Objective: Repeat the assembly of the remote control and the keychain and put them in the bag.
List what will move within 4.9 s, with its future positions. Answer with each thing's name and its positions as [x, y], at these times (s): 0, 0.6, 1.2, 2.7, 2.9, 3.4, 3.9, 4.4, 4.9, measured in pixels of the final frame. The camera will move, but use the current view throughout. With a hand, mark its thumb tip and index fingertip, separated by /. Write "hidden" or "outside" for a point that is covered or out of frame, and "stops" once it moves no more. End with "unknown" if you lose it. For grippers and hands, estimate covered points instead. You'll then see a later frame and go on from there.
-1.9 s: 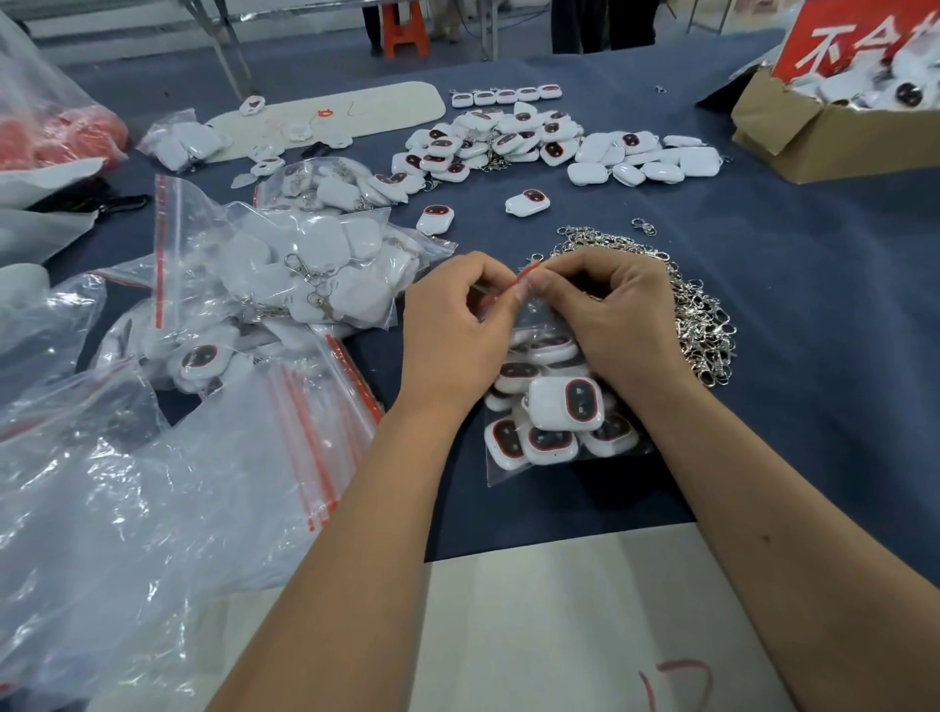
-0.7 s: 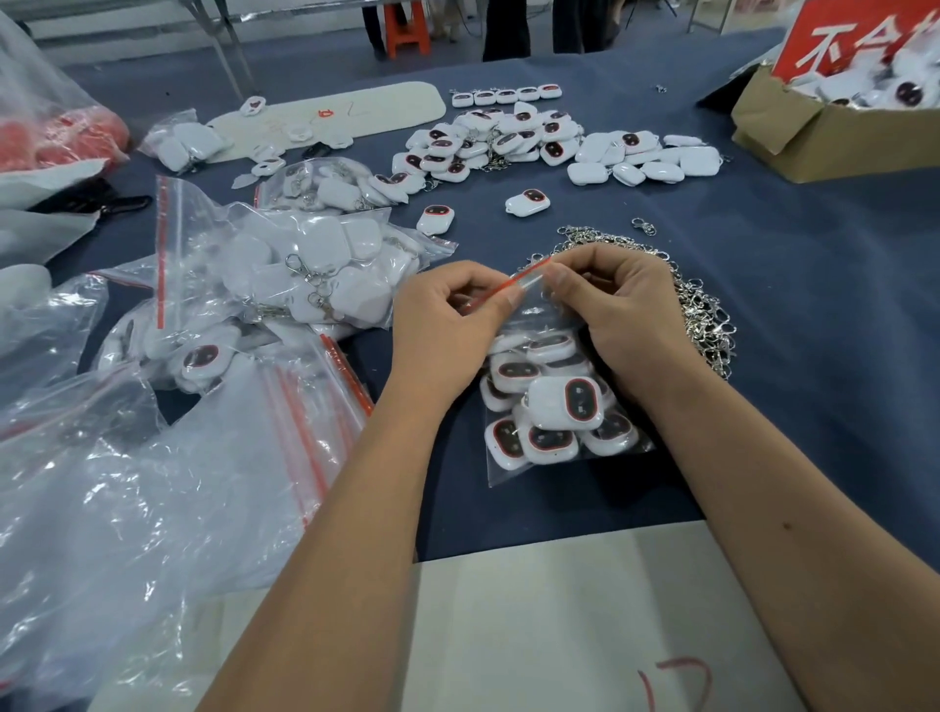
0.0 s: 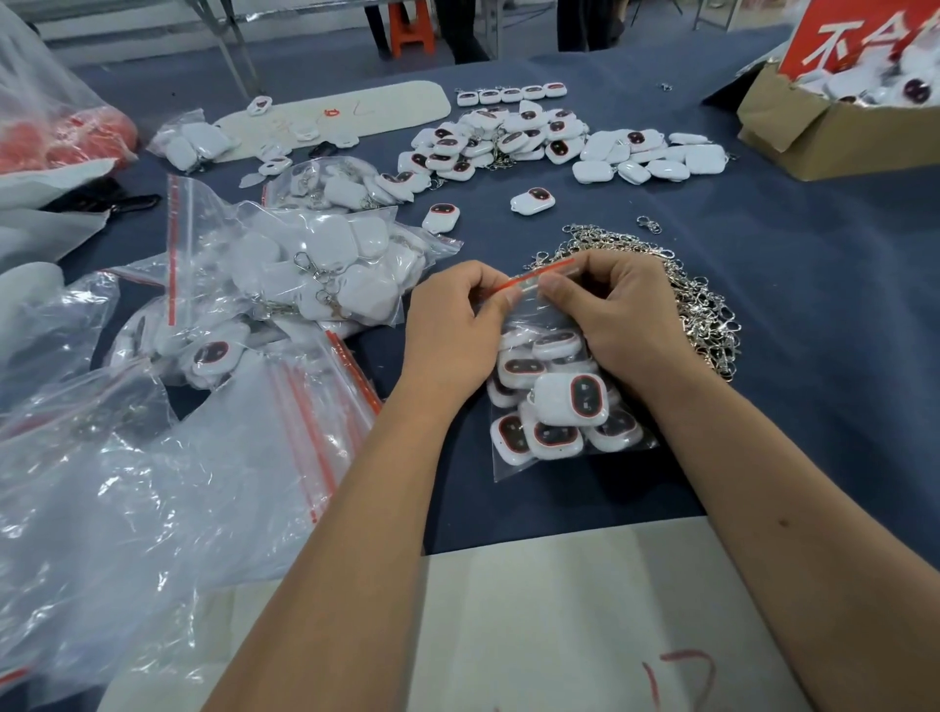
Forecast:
clear zip bag full of white remotes: [562, 379] [560, 372] [558, 371] [343, 232] [373, 234] [342, 346] stops
clear zip bag with red seal: hidden hidden hidden [384, 469] [395, 418] [536, 376] [529, 310] [540, 310] [523, 346]
empty clear zip bag: hidden hidden hidden hidden hidden [503, 451] [477, 398] [507, 420] [507, 420]
left hand: [513, 289]/[514, 294] [504, 289]/[504, 291] [488, 278]/[487, 280] [286, 235]/[280, 186] [327, 239]/[356, 211] [515, 286]/[518, 283] [431, 263]/[446, 254] [520, 268]/[517, 308] [509, 266]/[486, 314]
right hand: [543, 283]/[541, 287] [551, 276]/[552, 279] [557, 268]/[554, 271] [382, 430]/[389, 419] [414, 367]/[423, 368] [535, 296]/[558, 308] [623, 221]/[615, 234] [572, 268]/[560, 286] [511, 337]/[545, 349]

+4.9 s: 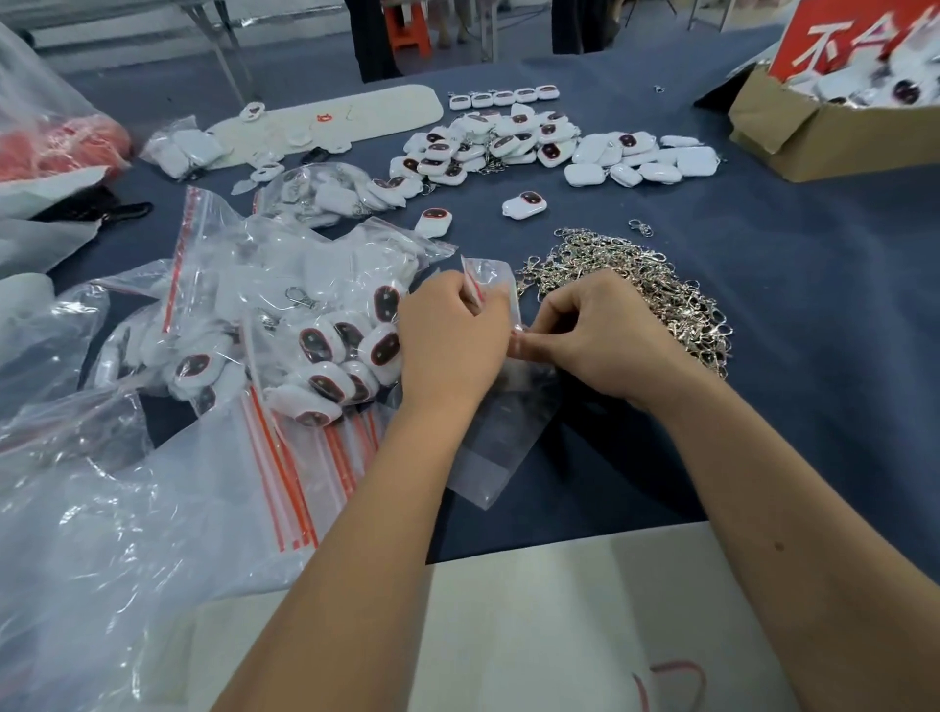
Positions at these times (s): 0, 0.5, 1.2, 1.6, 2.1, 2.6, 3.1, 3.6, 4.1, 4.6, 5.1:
clear zip bag with red seal: [514, 352] [517, 352] [513, 359] [515, 359] [522, 360] [527, 362] [530, 363] [527, 336] [523, 334] [524, 306] [540, 316]
left hand: [499, 273]/[477, 321] [498, 289]/[503, 310] [509, 299]/[508, 320] [501, 301]/[507, 319] [531, 315]/[526, 324] [540, 326]/[526, 318] [563, 320]/[535, 326] [505, 315]/[505, 326] [518, 316]/[507, 316] [494, 228]/[498, 268] [559, 329]/[512, 272]
right hand: [502, 344]/[536, 356] [503, 320]/[548, 339] [498, 343]/[543, 349] [500, 328]/[536, 342] [536, 290]/[538, 327] [537, 298]/[528, 317] [518, 301]/[543, 329] [549, 289]/[563, 323] [528, 330]/[540, 286] [573, 316]/[536, 289] [602, 314]/[596, 283]

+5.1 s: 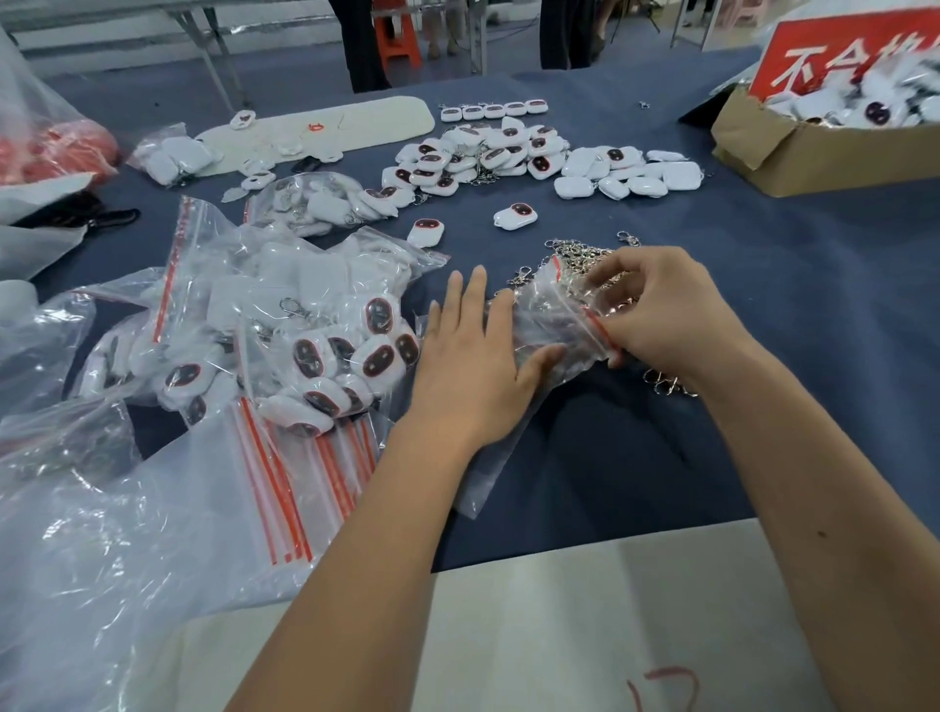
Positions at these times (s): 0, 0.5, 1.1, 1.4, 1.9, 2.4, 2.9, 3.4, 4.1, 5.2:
clear zip bag with red seal: [532, 326] [513, 316] [533, 325] [540, 328] [549, 325] [537, 327] [526, 362] [526, 362] [526, 362] [521, 353]
white remote keychain: [574, 186] [574, 186] [574, 186] [574, 186] [577, 184] [546, 201] [549, 280] [542, 292] [572, 279] [642, 221]
left hand: [551, 338]/[504, 283] [527, 352]/[544, 300] [509, 306]/[464, 289] [543, 326]/[513, 289] [526, 271]/[521, 290] [509, 283]/[516, 299] [500, 273]/[515, 289] [520, 282]/[529, 273] [504, 282]/[520, 282] [540, 331]/[586, 328]
right hand: [592, 324]/[586, 294] [597, 286]/[586, 317] [571, 313]/[563, 266] [569, 290]/[570, 304] [573, 228]/[569, 192] [560, 214]/[542, 198] [557, 264]/[528, 272] [547, 275]/[518, 282] [563, 271]/[552, 278] [655, 221]/[635, 232]

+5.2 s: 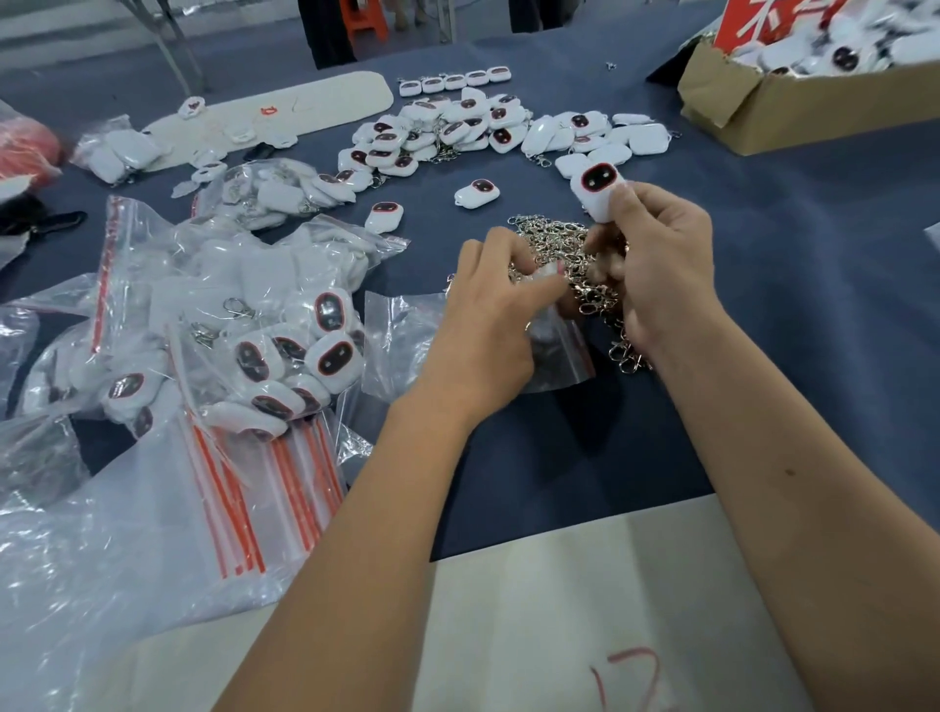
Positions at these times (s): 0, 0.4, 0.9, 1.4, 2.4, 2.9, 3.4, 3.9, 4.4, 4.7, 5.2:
clear zip bag with red seal: [477, 338] [468, 332] [472, 316] [472, 292] [477, 316] [483, 331] [483, 331] [486, 323] [466, 317] [457, 315] [462, 309]
white remote keychain: [599, 189] [548, 272] hidden hidden hidden hidden hidden hidden hidden hidden hidden
white remote keychain: [573, 164] [573, 164] [573, 164] [573, 164] [497, 257] [499, 281] [489, 272] [505, 261] [525, 234] [558, 219] hidden
left hand: [500, 313]/[548, 307] [490, 314]/[514, 303] [492, 280]/[515, 268] [502, 265]/[487, 229] [437, 225]/[454, 233] [476, 257]/[480, 262] [473, 257]/[475, 256] [449, 257]/[461, 282] [471, 274]/[463, 287] [520, 278]/[463, 289] [463, 276]/[468, 298]
right hand: [612, 189]/[593, 202] [567, 255]/[567, 262] [524, 256]/[523, 292] [570, 197]/[538, 199] [505, 246]/[486, 235] [505, 274]/[474, 261] [487, 291]/[476, 240] [507, 276]/[493, 236] [522, 252]/[521, 216] [564, 213]/[562, 198] [504, 279]/[488, 280]

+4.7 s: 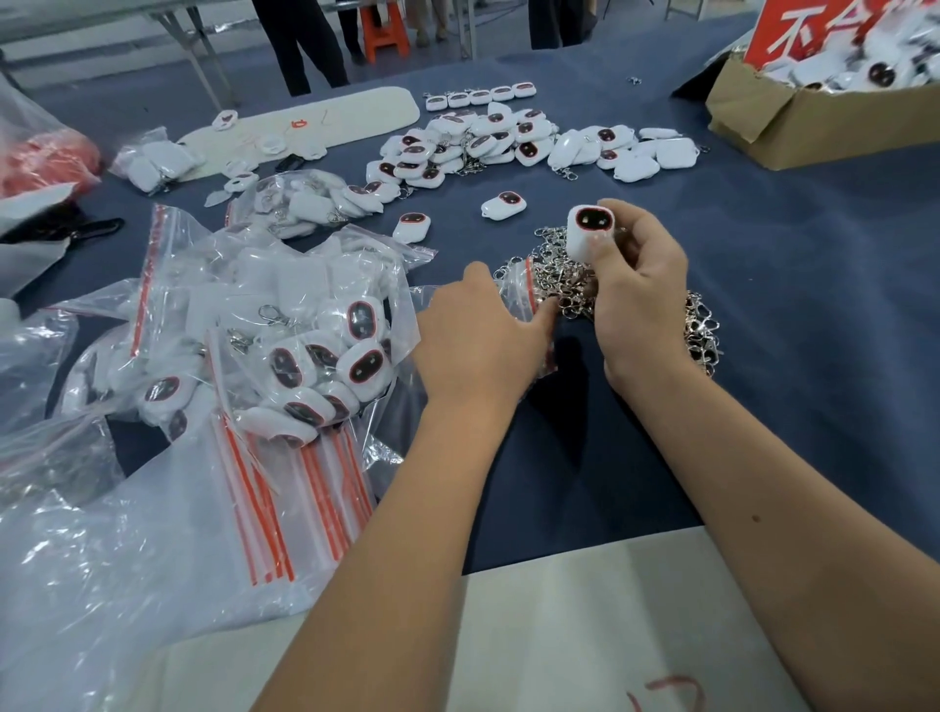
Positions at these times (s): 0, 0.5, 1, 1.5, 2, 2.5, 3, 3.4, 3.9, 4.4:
clear zip bag with red seal: [485, 326] [490, 320] [487, 310] [500, 307] [508, 302] [509, 304] [510, 342] stops
white remote keychain: [566, 150] [566, 150] [566, 150] [566, 150] [561, 148] [548, 202] [530, 252] [522, 278] [518, 277] [542, 269]
white remote keychain: [586, 153] [586, 153] [586, 153] [586, 153] [564, 169] [546, 182] [557, 205] stops
left hand: [549, 291]/[490, 300] [492, 288]/[496, 310] [487, 253]/[482, 270] [498, 258]/[502, 279] [513, 257]/[516, 280] [509, 262]/[513, 285] [507, 262]/[509, 267] [502, 265]/[506, 260] [499, 270]/[503, 268] [496, 268]/[506, 279]
right hand: [596, 227]/[593, 211] [534, 291]/[517, 292] [526, 276]/[493, 268] [573, 218]/[542, 211] [531, 185]/[553, 136] [537, 178]/[532, 173] [533, 268]/[523, 286] [518, 295]/[508, 316] [520, 292]/[513, 312] [554, 253]/[541, 277]

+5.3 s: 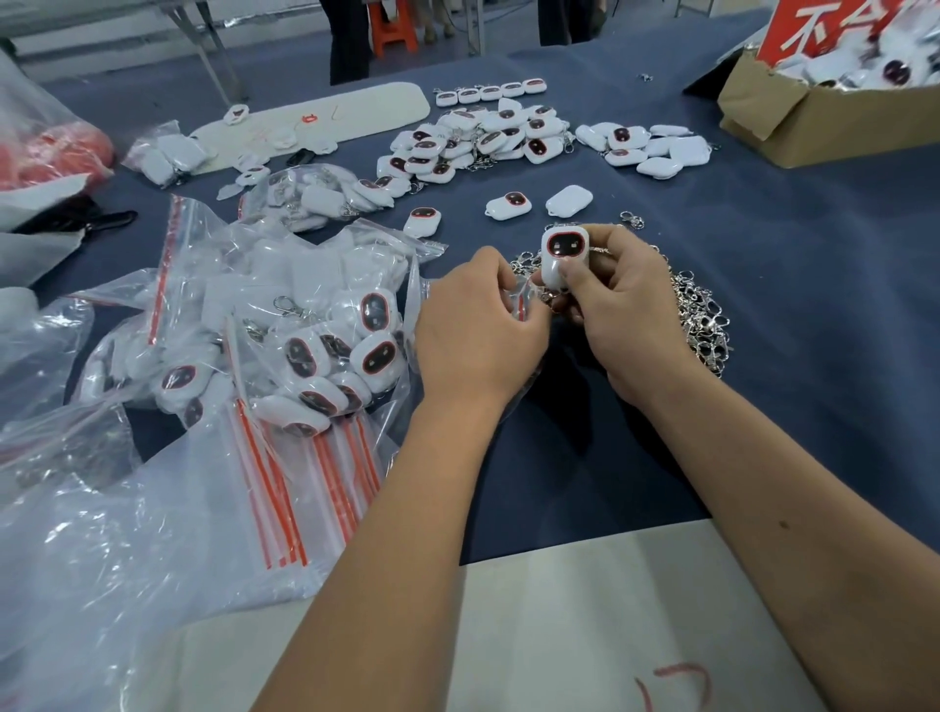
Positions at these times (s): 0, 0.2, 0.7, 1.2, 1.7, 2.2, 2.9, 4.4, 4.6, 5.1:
clear zip bag with red seal: [492, 326] [491, 327] [505, 333] [511, 332] [500, 312] [478, 312] [533, 339] stops
white remote keychain: [564, 255] [564, 260] [561, 249] [536, 257] hidden hidden hidden hidden hidden hidden
white remote keychain: [660, 167] [660, 167] [660, 167] [660, 167] [660, 167] [657, 169] [655, 170] [539, 274] [536, 274] [544, 273]
left hand: [531, 287]/[515, 292] [506, 296]/[507, 296] [518, 292]/[521, 297] [507, 271]/[507, 272] [495, 261]/[502, 255] [550, 259]/[552, 264] [625, 308]/[614, 318] [519, 258]/[528, 261] [515, 259]/[527, 261] [531, 259]/[535, 263]
right hand: [567, 257]/[560, 244] [565, 265]/[555, 248] [560, 252]/[551, 239] [551, 252]/[557, 239] [525, 288]/[518, 283] [617, 190]/[613, 182] [634, 203]/[616, 180] [570, 261]/[534, 249] [565, 261]/[532, 248] [558, 281]/[533, 257]

